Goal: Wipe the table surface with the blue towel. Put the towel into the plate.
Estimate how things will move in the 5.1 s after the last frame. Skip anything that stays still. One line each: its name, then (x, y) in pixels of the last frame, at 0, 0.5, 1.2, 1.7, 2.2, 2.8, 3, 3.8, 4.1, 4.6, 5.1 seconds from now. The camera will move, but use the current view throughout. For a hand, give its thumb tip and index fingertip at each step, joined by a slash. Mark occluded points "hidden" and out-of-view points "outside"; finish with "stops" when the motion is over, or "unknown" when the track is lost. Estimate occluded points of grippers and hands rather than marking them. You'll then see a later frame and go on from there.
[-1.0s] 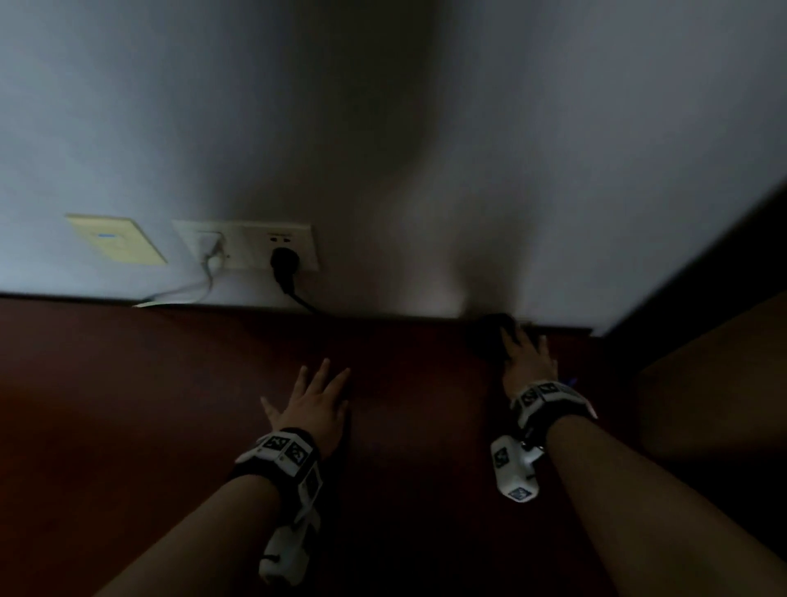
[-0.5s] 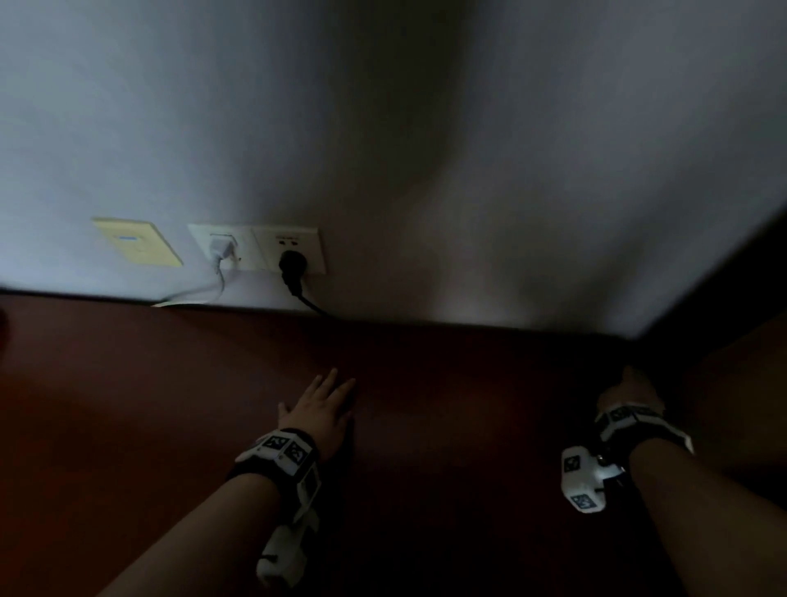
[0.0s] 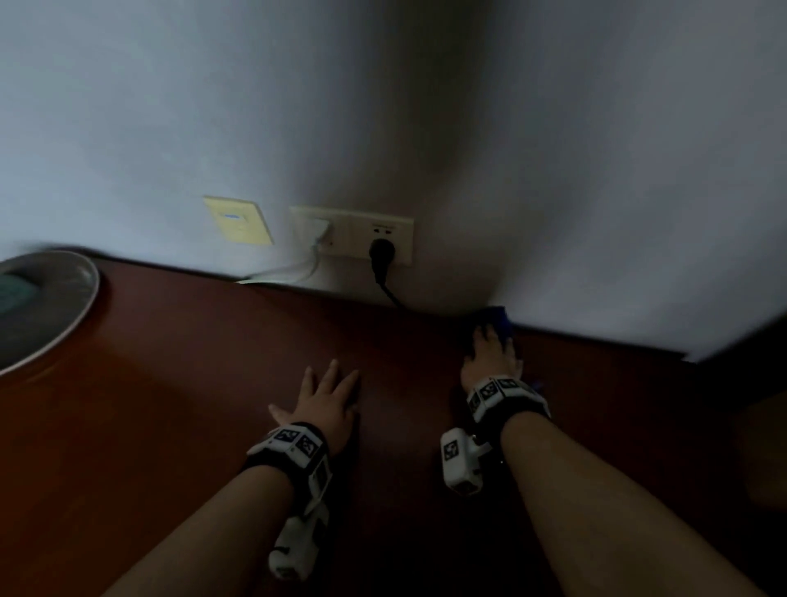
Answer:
blue towel: (491, 335) (359, 400) (432, 509) (345, 529) outside outside outside outside outside outside (3, 330)
left hand: (353, 405)/(358, 371) (285, 440)/(299, 399) (240, 557)/(273, 506) (216, 554)/(242, 497) outside outside outside outside outside outside outside
right hand: (468, 358)/(474, 325) (366, 425)/(338, 397) (479, 554)/(441, 475) (320, 558)/(329, 503) outside outside outside outside outside outside (30, 283)/(55, 258)

